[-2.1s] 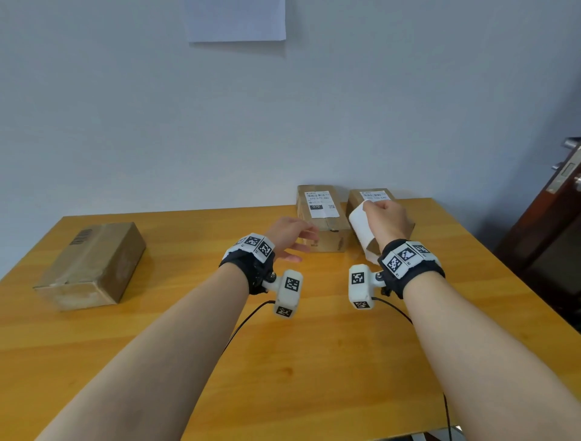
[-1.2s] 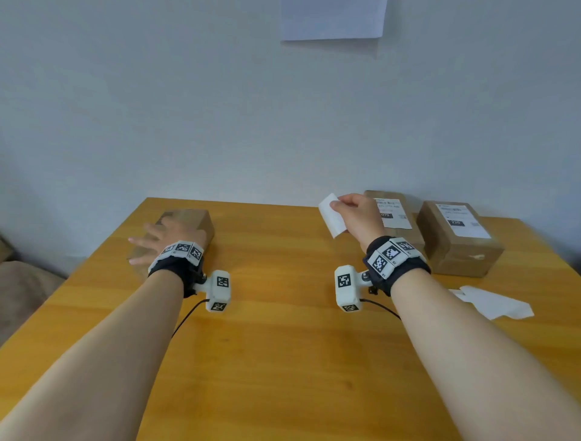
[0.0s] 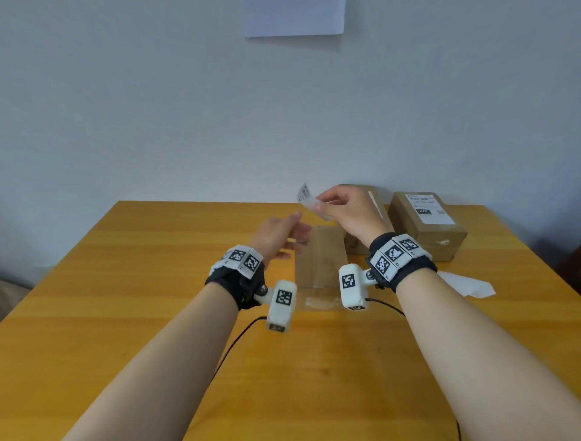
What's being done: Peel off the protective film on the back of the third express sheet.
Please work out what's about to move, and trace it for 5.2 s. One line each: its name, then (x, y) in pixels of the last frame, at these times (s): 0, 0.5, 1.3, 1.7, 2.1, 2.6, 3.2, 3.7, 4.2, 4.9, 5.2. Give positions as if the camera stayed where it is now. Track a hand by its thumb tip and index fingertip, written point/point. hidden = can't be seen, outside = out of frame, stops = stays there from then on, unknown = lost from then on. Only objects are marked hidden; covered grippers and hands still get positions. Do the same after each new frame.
printed white express label: (310, 198) (298, 193) (285, 186) (277, 181) (275, 181) (272, 180) (273, 180) (280, 181) (283, 188) (290, 194) (290, 195)
left hand: (300, 212)/(310, 231) (292, 218)/(300, 214) (301, 200)/(304, 200) (299, 197)/(300, 194) (300, 197)/(299, 196) (299, 197)/(300, 195) (304, 200)/(302, 200) (302, 195)/(304, 200) (300, 194)/(305, 202) (295, 195)/(304, 204) (294, 193)/(305, 202)
right hand: (314, 203)/(315, 201) (310, 203)/(310, 205) (308, 204)/(313, 208) (305, 203)/(304, 198) (307, 196)/(305, 196) (308, 194)/(306, 195) (310, 187)/(305, 201) (311, 192)/(304, 199) (311, 196)/(306, 203) (314, 199)/(312, 208) (314, 193)/(308, 205)

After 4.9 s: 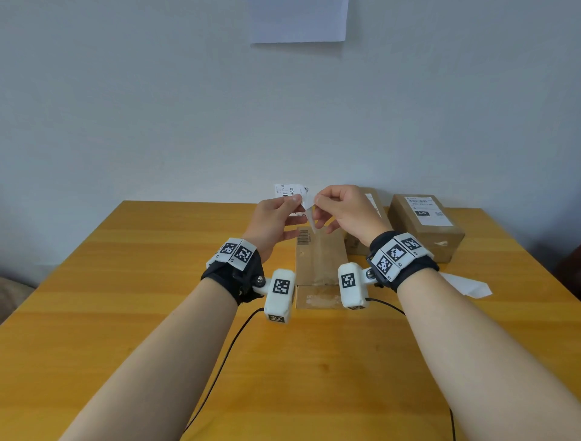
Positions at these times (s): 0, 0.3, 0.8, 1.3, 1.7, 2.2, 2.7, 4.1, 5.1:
printed white express label: (292, 194) (293, 195) (297, 186) (299, 185) (303, 190) (303, 197) (302, 202) (304, 206) (296, 210)
white label backing film: hidden hidden hidden hidden (307, 204) (308, 209) (309, 212) (318, 208) (332, 215)
left hand: (297, 195)/(306, 204) (297, 193)/(307, 202) (297, 188)/(309, 202) (297, 197)/(301, 202) (294, 197)/(298, 203) (289, 200)/(294, 206) (287, 203)/(290, 210) (287, 203)/(296, 211) (278, 205)/(291, 208)
right hand: (316, 199)/(314, 208) (316, 193)/(310, 205) (306, 194)/(308, 203) (307, 199)/(308, 206) (315, 203)/(316, 212) (319, 211)/(322, 218) (322, 217)/(326, 224) (315, 214)/(314, 217) (338, 211)/(332, 209)

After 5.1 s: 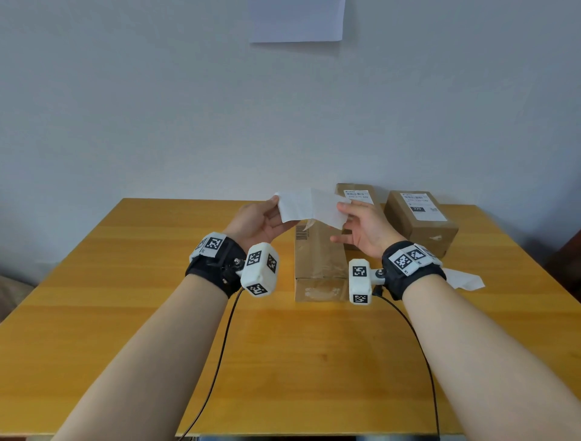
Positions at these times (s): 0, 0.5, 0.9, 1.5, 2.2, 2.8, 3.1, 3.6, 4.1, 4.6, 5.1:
printed white express label: (295, 205) (291, 194) (290, 195) (298, 198) (291, 201) (300, 197) (286, 190) (302, 191) (310, 195) (320, 194) (331, 181)
white label backing film: (330, 207) (337, 200) (345, 199) (356, 204) (457, 230) (452, 259) stops
left hand: (278, 200)/(290, 203) (271, 190)/(283, 187) (266, 191)/(283, 186) (270, 195)/(285, 191) (278, 197)/(284, 197) (279, 191)/(296, 202) (274, 190)/(298, 198) (283, 197)/(308, 203) (295, 206)/(314, 213) (291, 204)/(298, 212) (301, 203)/(299, 218)
right hand: (335, 205)/(330, 204) (348, 198)/(341, 196) (359, 197)/(352, 197) (374, 203)/(369, 205) (451, 222)/(435, 226) (337, 217)/(330, 199) (320, 220)/(323, 203) (316, 214)/(318, 192) (315, 217)/(321, 187) (337, 195)/(339, 186) (343, 171)/(344, 170)

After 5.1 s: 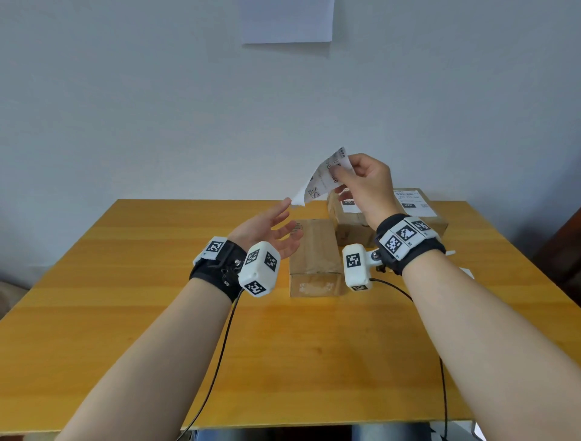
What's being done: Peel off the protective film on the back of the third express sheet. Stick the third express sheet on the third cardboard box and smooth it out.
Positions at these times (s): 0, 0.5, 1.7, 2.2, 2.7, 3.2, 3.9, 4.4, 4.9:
printed white express label: (323, 178) (318, 198) (316, 228) (316, 236) (315, 238) stops
left hand: (293, 200)/(292, 215) (287, 186)/(286, 196) (298, 241)/(300, 239) (305, 260)/(304, 253) (305, 263)/(304, 255) (306, 263)/(305, 256) (305, 262)/(304, 257) (302, 262)/(300, 260) (296, 244)/(298, 254)
right hand: (335, 168)/(335, 168) (332, 191)/(329, 188) (315, 212)/(324, 219) (312, 218)/(324, 218) (313, 222)/(319, 217) (312, 225)/(317, 221) (312, 225)/(315, 223) (312, 227)/(315, 225) (317, 232)/(323, 208)

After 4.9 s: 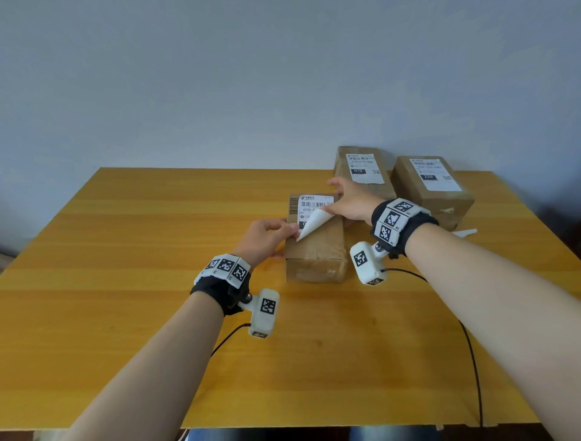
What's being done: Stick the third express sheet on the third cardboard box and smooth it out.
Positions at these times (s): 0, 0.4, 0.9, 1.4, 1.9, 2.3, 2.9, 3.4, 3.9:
taped brown cardboard box: (316, 239) (316, 243) (300, 219) (285, 195) (289, 194) (292, 197) (292, 190) (294, 192) (298, 173)
printed white express label: (314, 215) (314, 219) (308, 207) (304, 187) (312, 182) (316, 181) (319, 184) (318, 187) (319, 173)
left hand: (296, 224)/(298, 235) (300, 223)/(292, 228) (296, 217)/(265, 203) (299, 206)/(253, 199) (312, 207)/(262, 197) (315, 207)/(265, 196) (304, 209)/(259, 190) (300, 202)/(257, 181) (310, 186)/(273, 167)
right hand: (321, 208)/(328, 181) (323, 221)/(333, 187) (311, 204)/(327, 169) (321, 142)/(334, 137) (325, 143)/(341, 138) (337, 164)/(347, 133) (358, 171)/(364, 141) (349, 153)/(354, 134) (329, 151)/(337, 130)

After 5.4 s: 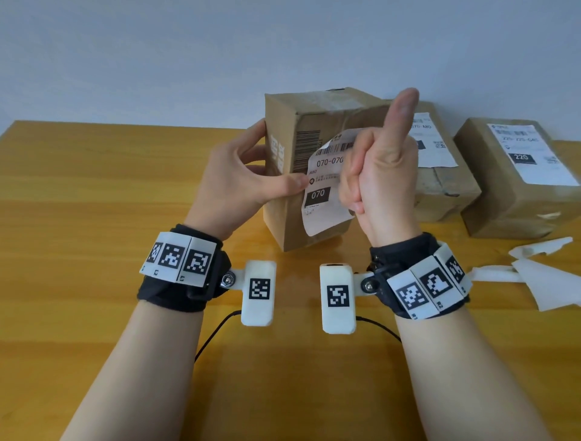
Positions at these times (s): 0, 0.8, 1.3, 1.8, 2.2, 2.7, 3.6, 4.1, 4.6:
taped brown cardboard box: (318, 164) (298, 153) (308, 159) (323, 150) (340, 148) (356, 131) (269, 83) (316, 118) (329, 161)
printed white express label: (330, 180) (311, 159) (317, 164) (335, 172) (353, 176) (368, 178) (302, 86) (317, 121) (335, 166)
left hand: (307, 176)/(291, 124) (277, 144)/(258, 95) (283, 147)/(261, 100) (316, 169)/(267, 126) (340, 182)/(282, 134) (350, 190)/(286, 125) (275, 129)/(216, 103) (262, 107)/(242, 116) (301, 149)/(275, 123)
right hand: (406, 96)/(356, 173) (310, 129)/(363, 88) (296, 158)/(357, 91) (372, 93)/(384, 95) (389, 100)/(403, 105) (452, 86)/(432, 110) (330, 113)/(356, 97) (356, 124)/(392, 100) (402, 88)/(417, 139)

